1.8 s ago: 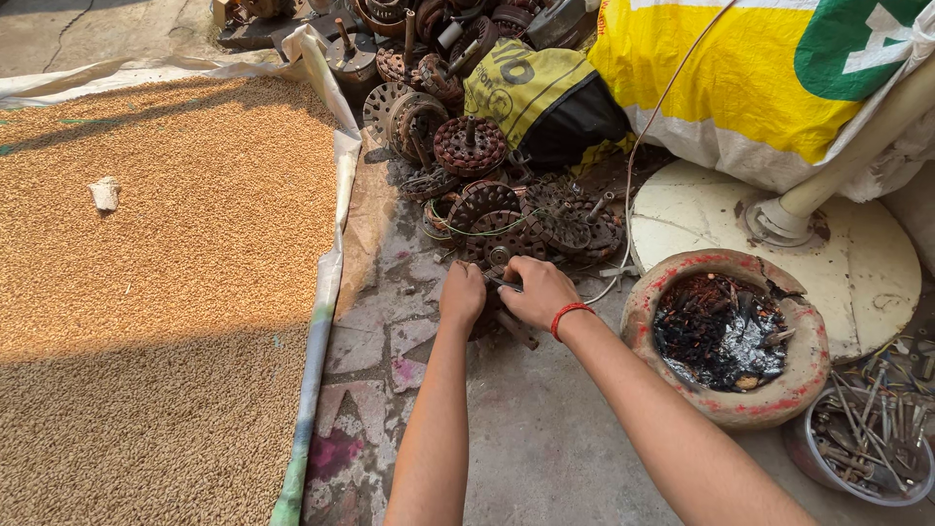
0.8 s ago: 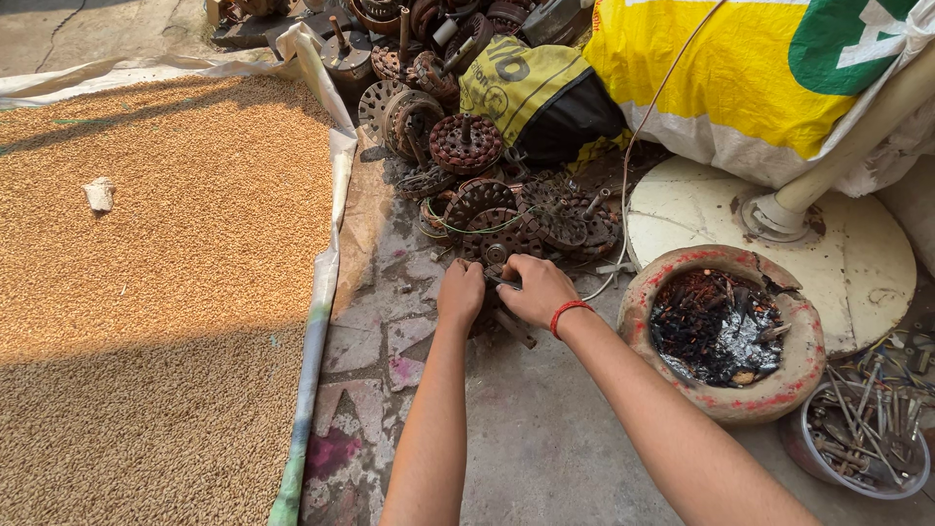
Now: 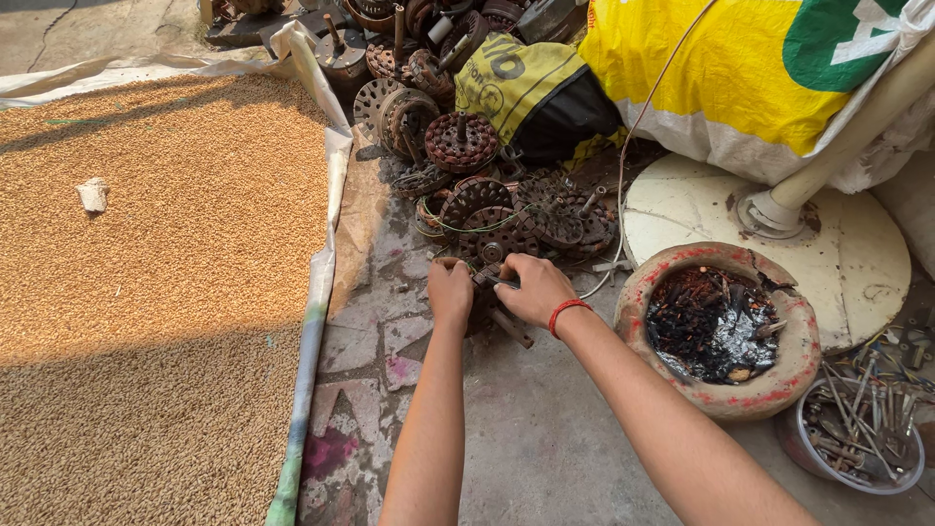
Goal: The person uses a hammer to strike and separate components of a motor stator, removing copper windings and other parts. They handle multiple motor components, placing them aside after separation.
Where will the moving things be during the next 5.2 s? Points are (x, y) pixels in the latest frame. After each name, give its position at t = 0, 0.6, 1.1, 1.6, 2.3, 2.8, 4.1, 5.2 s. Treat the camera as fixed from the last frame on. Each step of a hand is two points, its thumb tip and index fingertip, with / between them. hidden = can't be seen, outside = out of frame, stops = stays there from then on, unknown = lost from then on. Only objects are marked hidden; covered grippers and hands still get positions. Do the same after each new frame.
left hand: (459, 263)/(458, 263) (470, 267)/(471, 274) (470, 267)/(470, 273) (474, 269)/(475, 273) (469, 264)/(469, 270) (473, 267)/(474, 272) (485, 278)/(485, 283) (486, 274)/(485, 278)

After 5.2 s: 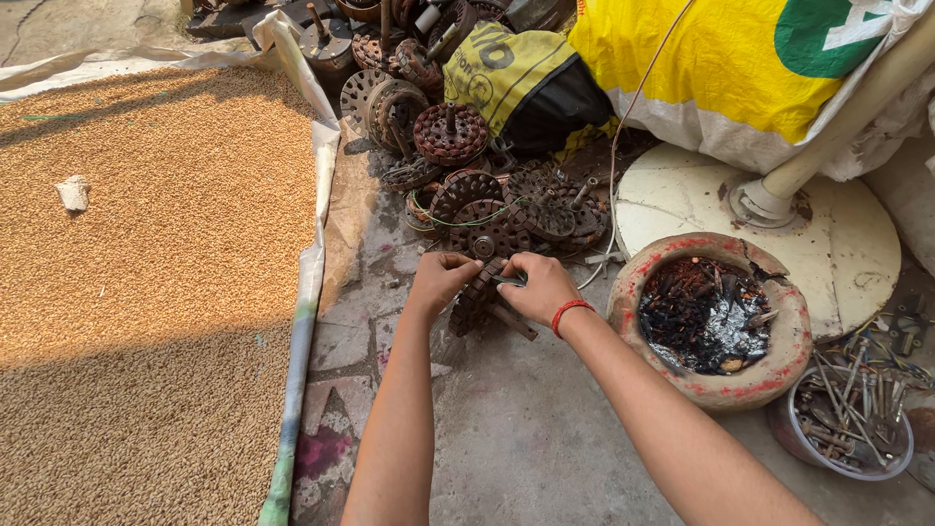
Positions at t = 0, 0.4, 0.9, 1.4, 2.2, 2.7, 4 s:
tangled green string: hidden hidden hidden (465, 273) (464, 273) hidden (516, 283)
left hand: (478, 266)/(477, 269) (479, 267)/(477, 274) (479, 261)/(483, 273) (456, 246)/(457, 250) (456, 239)/(437, 225) (483, 305)/(473, 270) (478, 296)/(492, 265)
right hand: (501, 288)/(507, 273) (502, 288)/(505, 274) (502, 289)/(507, 277) (501, 287)/(506, 274) (500, 286)/(505, 274) (499, 286)/(504, 272) (537, 293)/(520, 277)

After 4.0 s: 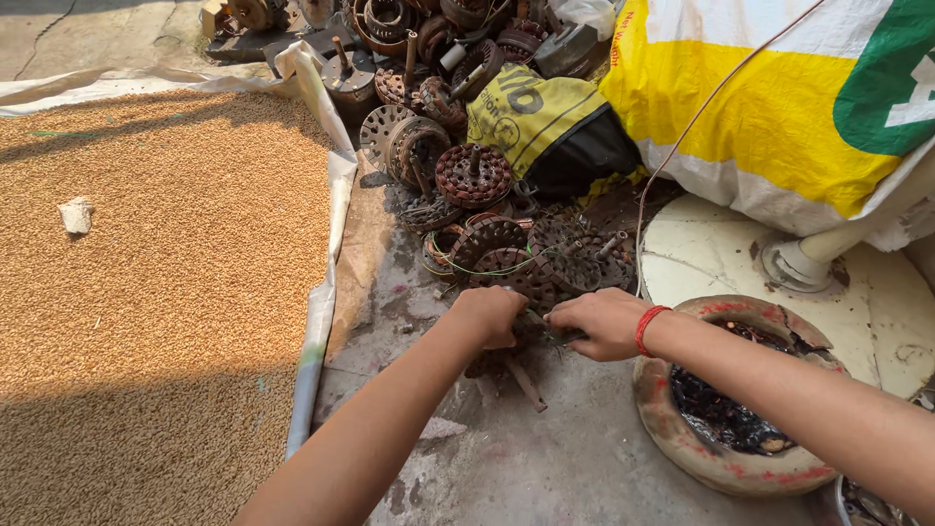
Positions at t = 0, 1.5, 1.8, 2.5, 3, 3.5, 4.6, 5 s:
dark metal hand tool: (546, 323) (575, 311) (623, 293) (556, 284) (629, 184) (664, 186) (562, 318) (526, 320)
tangled green string: (551, 335) (550, 323) (554, 316) (532, 318) (596, 275) (631, 288) (627, 505) (627, 505)
left hand: (507, 345)/(521, 311) (491, 341)/(498, 297) (490, 343)/(496, 300) (497, 360)/(505, 325) (485, 360)/(496, 317) (477, 361)/(493, 313) (481, 370)/(491, 324) (483, 370)/(493, 323)
right hand: (574, 347)/(555, 329) (582, 321)/(587, 311) (634, 303)/(627, 291) (549, 305)/(560, 311) (608, 210)/(621, 220) (649, 214)/(665, 227) (571, 353)/(554, 315) (540, 349)/(525, 316)

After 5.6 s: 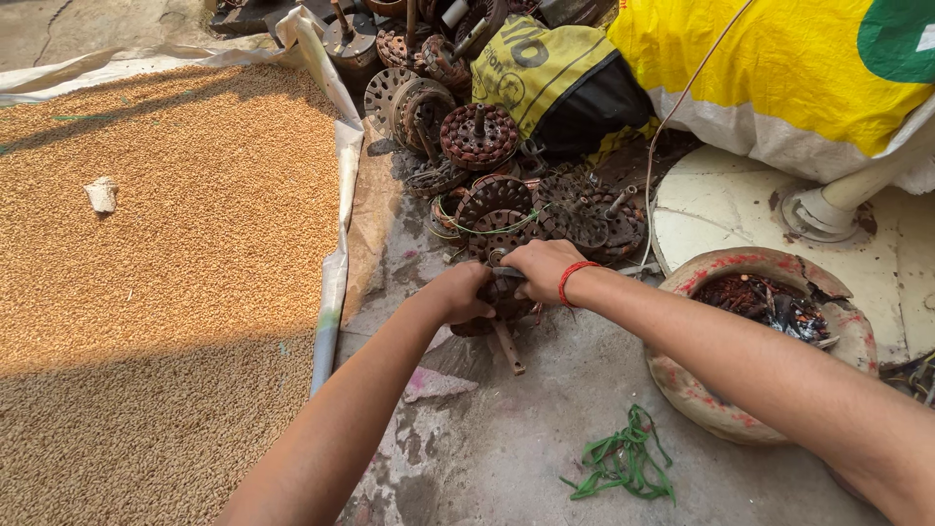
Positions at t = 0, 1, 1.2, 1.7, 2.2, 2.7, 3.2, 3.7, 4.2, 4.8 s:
rusty round stator with shaft: (492, 302) (500, 300) (498, 299) (500, 299) (500, 296) (489, 294) (489, 294) (514, 303) (597, 334) (596, 345)
dark metal hand tool: (507, 273) (513, 266) (512, 266) (513, 264) (523, 261) (518, 265) (516, 265) (550, 241) (602, 236) (616, 232)
left hand: (489, 317)/(486, 290) (490, 300)/(488, 278) (490, 300)/(488, 280) (490, 297)/(491, 277) (490, 291)/(500, 254) (473, 290)/(480, 256) (473, 293)/(476, 257) (513, 318)/(516, 275) (591, 321)/(560, 294) (581, 287)/(558, 267)
right hand: (520, 297)/(510, 275) (520, 287)/(510, 261) (521, 286)/(513, 263) (518, 287)/(514, 264) (528, 281)/(524, 257) (521, 285)/(517, 263) (520, 285)/(517, 263) (548, 259)/(552, 243) (600, 256)/(603, 238) (618, 252)/(617, 229)

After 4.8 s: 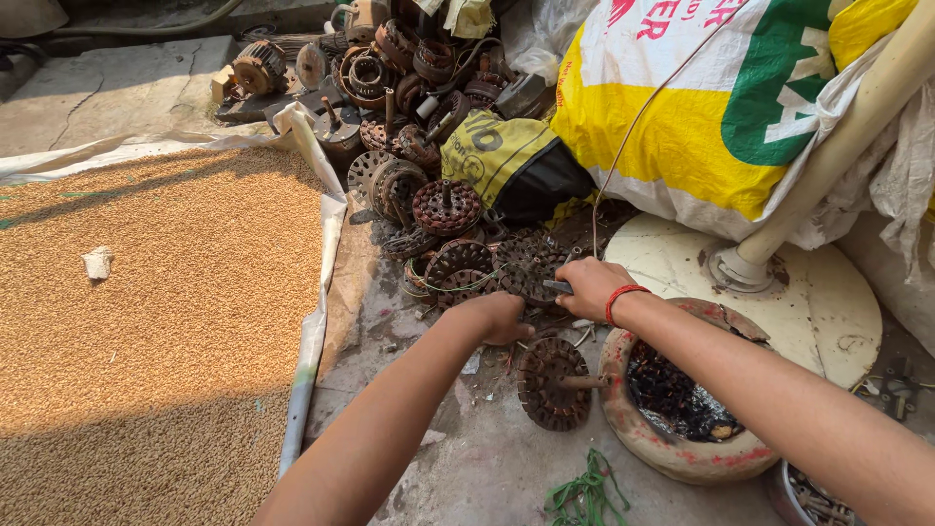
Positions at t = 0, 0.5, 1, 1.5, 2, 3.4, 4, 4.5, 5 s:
dark metal hand tool: (558, 286) (524, 230) (515, 203) (492, 154) (453, 156) (329, 163) (342, 147) (385, 67) (529, 80)
left hand: (532, 335)/(514, 319) (441, 220)/(430, 206) (307, 252)/(330, 223) (394, 230)/(384, 217) (445, 133)/(480, 155) (327, 155)/(346, 179) (345, 140)/(351, 161) (395, 62)/(393, 76) (523, 58)/(534, 87)
right hand: (560, 303)/(560, 283) (522, 254)/(536, 246) (515, 222)/(515, 200) (510, 168)/(517, 149) (470, 157)/(474, 128) (440, 22)/(465, 2) outside (449, 99)/(452, 95) (516, 101)/(527, 97)

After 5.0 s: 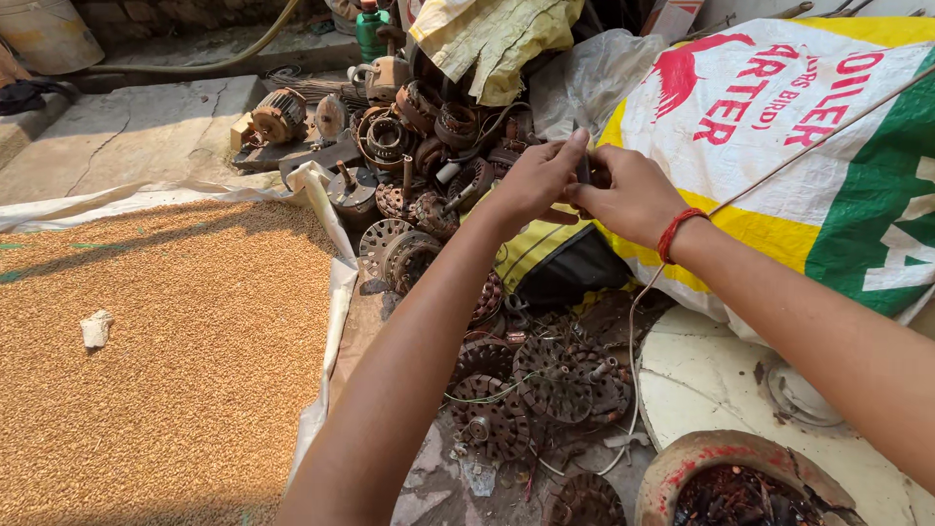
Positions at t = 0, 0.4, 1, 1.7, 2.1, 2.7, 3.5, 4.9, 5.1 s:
dark metal hand tool: (583, 164) (589, 189) (546, 229) (545, 232) (545, 229) (546, 230) (548, 233) hidden hidden
left hand: (579, 139)/(588, 168) (500, 287)/(491, 276) (437, 215)/(433, 206) (448, 226)/(424, 218) (449, 231)/(429, 218) (474, 231)/(476, 224) (462, 204)/(456, 198) (548, 170)/(538, 183) (548, 171)/(539, 184)
right hand: (567, 190)/(579, 182) (576, 209)/(599, 195) (542, 250)/(563, 233) (533, 252)/(553, 230) (533, 251)/(550, 237) (534, 253)/(549, 242) (537, 253)/(552, 243) (541, 251)/(556, 233) (543, 253)/(556, 234)

